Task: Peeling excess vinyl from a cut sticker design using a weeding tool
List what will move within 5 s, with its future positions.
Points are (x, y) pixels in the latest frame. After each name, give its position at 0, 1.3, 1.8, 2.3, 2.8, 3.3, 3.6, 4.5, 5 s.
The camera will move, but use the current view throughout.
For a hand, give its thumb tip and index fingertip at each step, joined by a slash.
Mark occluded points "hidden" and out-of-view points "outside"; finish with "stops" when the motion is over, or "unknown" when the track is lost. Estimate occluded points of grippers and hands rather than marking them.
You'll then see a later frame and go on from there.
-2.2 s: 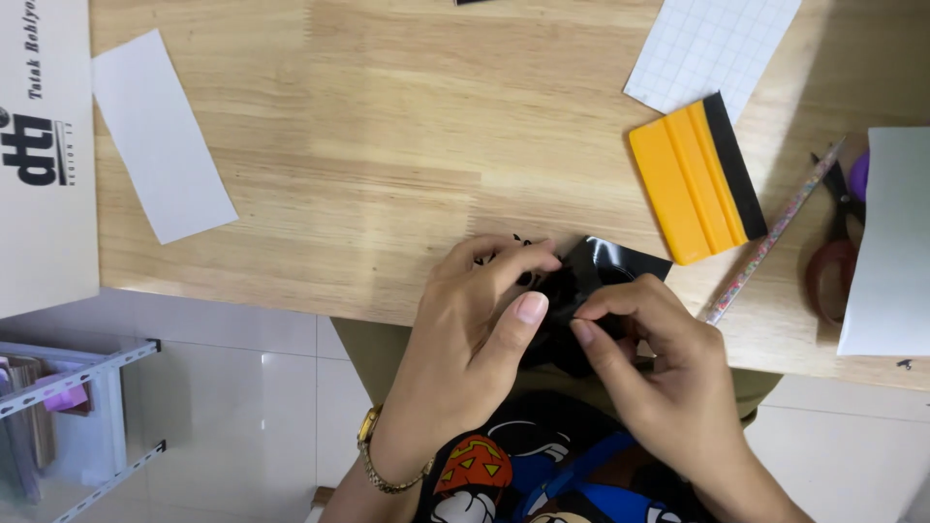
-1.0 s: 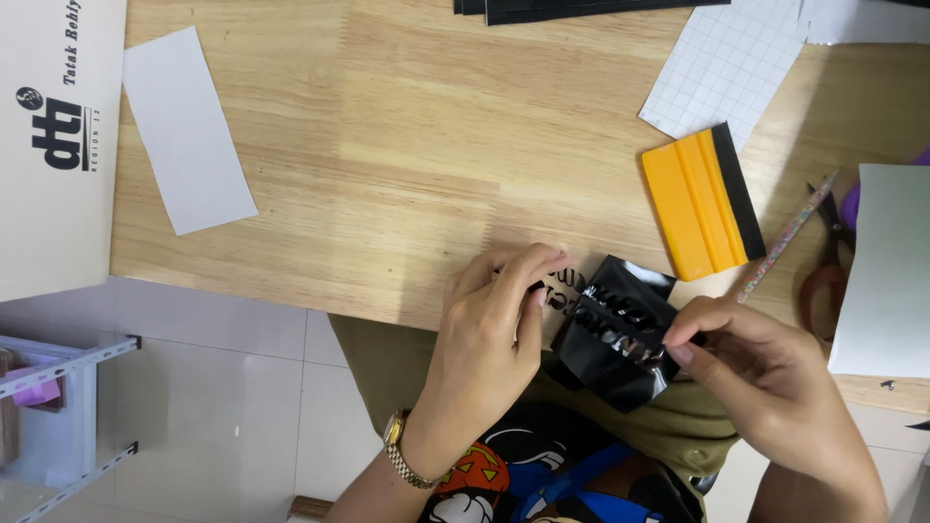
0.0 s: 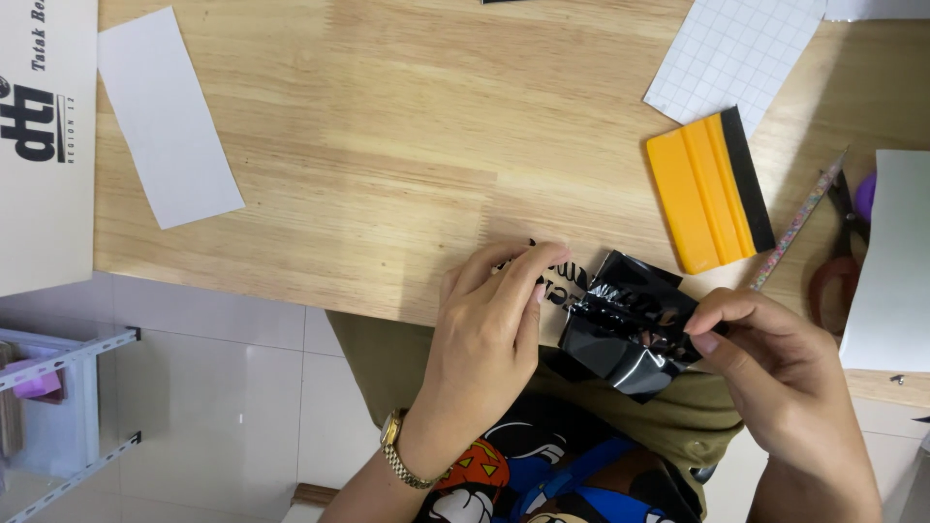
black excess vinyl piece: (628, 324) (677, 341) (684, 351) (687, 345) (664, 332) (644, 325) (646, 333) (649, 341) (655, 345)
clear sheet with black lettering: (552, 276) (543, 248) (550, 249) (550, 251) (542, 255) (540, 257) (539, 256) (558, 269) (563, 270)
left hand: (533, 287)/(563, 249) (555, 266)/(564, 245) (553, 254)/(563, 236) (550, 258)/(565, 237) (555, 261)/(565, 256) (555, 263)/(566, 249) (552, 264)/(571, 261) (562, 271)/(580, 254) (566, 272)/(582, 254)
right hand: (704, 336)/(695, 333) (698, 338)/(732, 329) (712, 350)/(750, 341) (737, 364)/(769, 360) (707, 350)/(733, 357) (691, 341)/(716, 345) (697, 351)/(724, 354) (711, 369)/(733, 372) (718, 380)/(739, 381)

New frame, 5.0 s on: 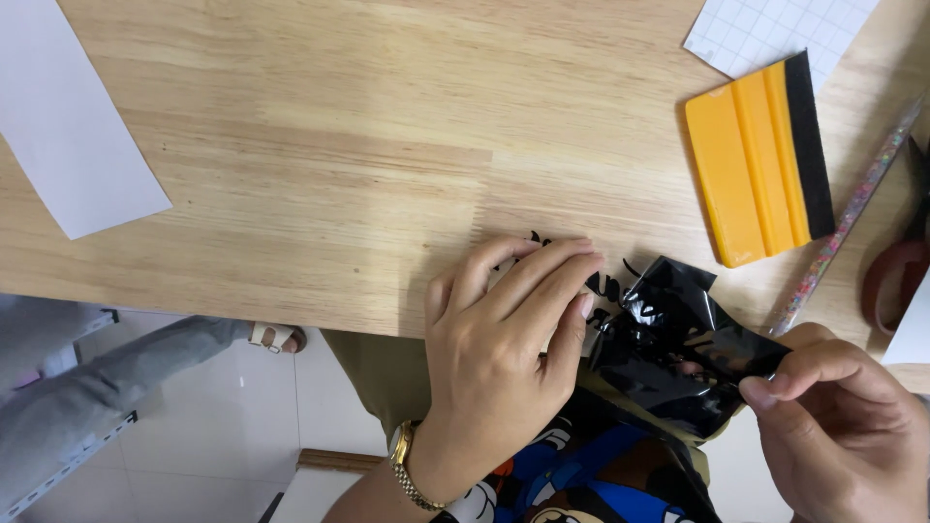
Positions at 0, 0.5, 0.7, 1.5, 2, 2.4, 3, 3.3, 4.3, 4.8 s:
black excess vinyl piece: (677, 349) (687, 353) (684, 350) (697, 352) (705, 354) (710, 356) (715, 362) (723, 366) (743, 383) (751, 396)
clear sheet with black lettering: (578, 283) (579, 285) (579, 285) (580, 284) (585, 284) (588, 283) (593, 286) (594, 290) (603, 301) (604, 301)
right hand: (751, 391)/(779, 394) (763, 399)/(790, 399) (762, 394)/(787, 391) (776, 395)/(804, 394) (789, 399)/(819, 393) (787, 403)/(817, 402) (798, 416)/(830, 408) (808, 423)/(839, 417) (837, 453)/(864, 447) (851, 471)/(881, 459)

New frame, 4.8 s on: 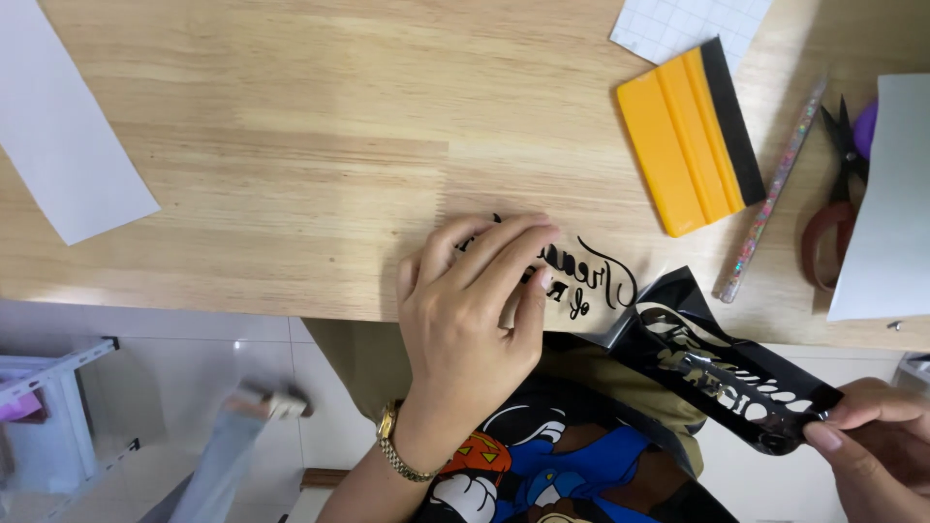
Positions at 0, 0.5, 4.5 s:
black excess vinyl piece: (721, 372) (815, 461) hidden
clear sheet with black lettering: (552, 272) (556, 260) (449, 300)
left hand: (542, 260)/(558, 234) (543, 253)/(555, 221) (391, 327)/(337, 254)
right hand: (816, 435)/(841, 421) (914, 494)/outside (664, 230)/(672, 178)

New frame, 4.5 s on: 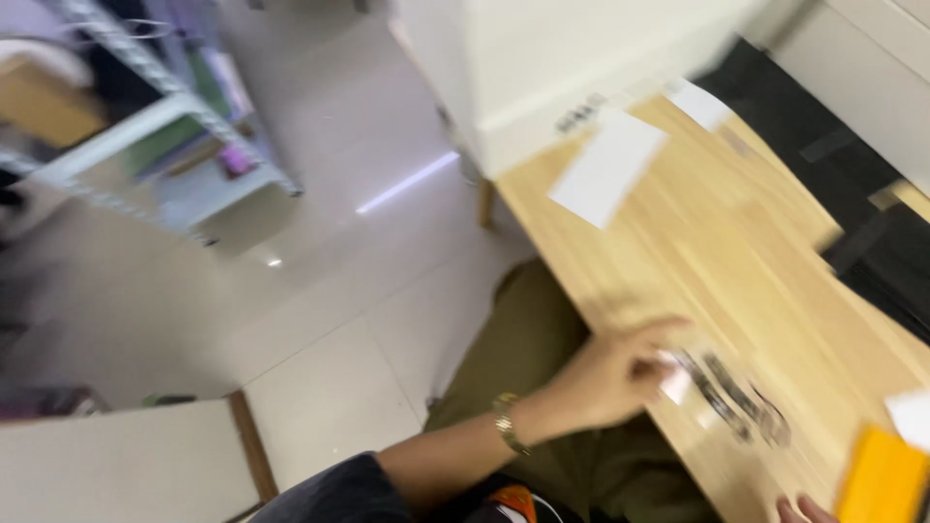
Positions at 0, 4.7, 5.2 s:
left hand: (673, 376)/(691, 324) (617, 418)/(634, 396) unknown

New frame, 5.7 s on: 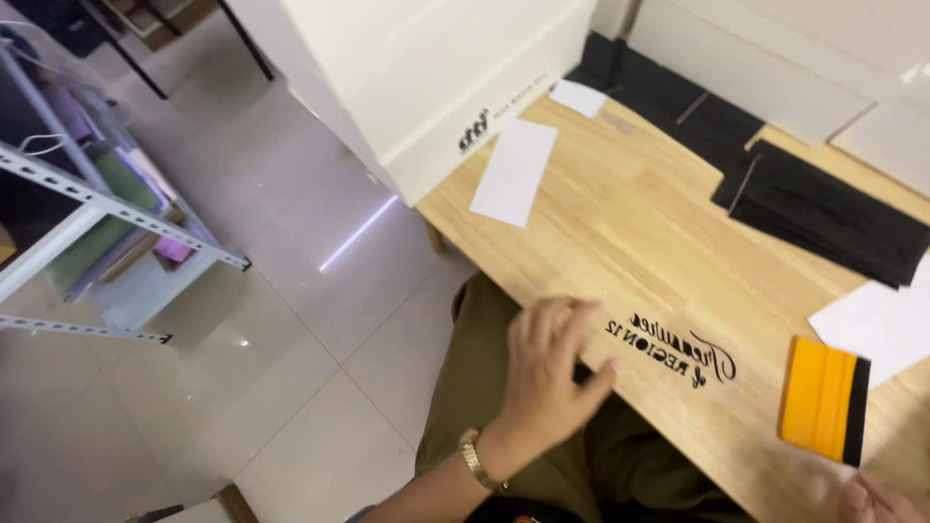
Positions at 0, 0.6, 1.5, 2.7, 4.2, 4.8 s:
clear sheet with black lettering: (673, 349) (704, 348) (696, 341) (700, 344) stops
colorful patterned weeding pen: hidden (695, 419) (666, 439) (654, 493) (657, 489) (696, 470)
left hand: (622, 365)/(602, 306) (655, 345)/(655, 320) (658, 340)/(652, 329) (662, 341)/(655, 333) (658, 340)/(662, 339) (658, 346)/(659, 327)
right hand: (843, 471)/(853, 465) (681, 398)/(692, 400) (663, 467)/(674, 453) (657, 516)/(666, 521) (662, 503)/(667, 515) (695, 489)/(690, 488)

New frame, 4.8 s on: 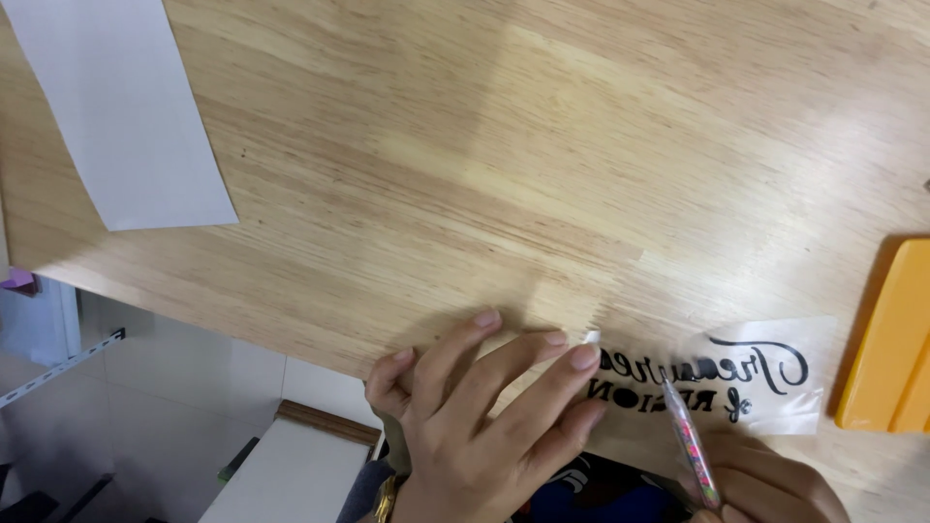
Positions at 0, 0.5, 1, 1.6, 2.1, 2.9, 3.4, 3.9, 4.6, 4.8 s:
clear sheet with black lettering: (689, 378) (692, 386) (693, 385) (675, 400) (675, 404) (695, 449) (678, 407) (672, 401) (686, 403) (683, 401)
colorful patterned weeding pen: (695, 453) (711, 451) (702, 457) (746, 511) outside outside outside outside outside outside
left hand: (596, 387)/(589, 359) (593, 401)/(608, 384) (593, 406)/(610, 372) (566, 488)/(554, 374) (628, 432)/(611, 417) outside/(598, 448) (629, 468)/(611, 415) (657, 459)/(609, 386) (663, 455)/(642, 403) (660, 455)/(649, 402)
right hand: (695, 510)/(688, 476) (714, 495)/(702, 475) (699, 475)/(682, 461) (706, 480)/(742, 471) (706, 519)/(739, 509) (721, 519)/(741, 506) outside outside outside outside

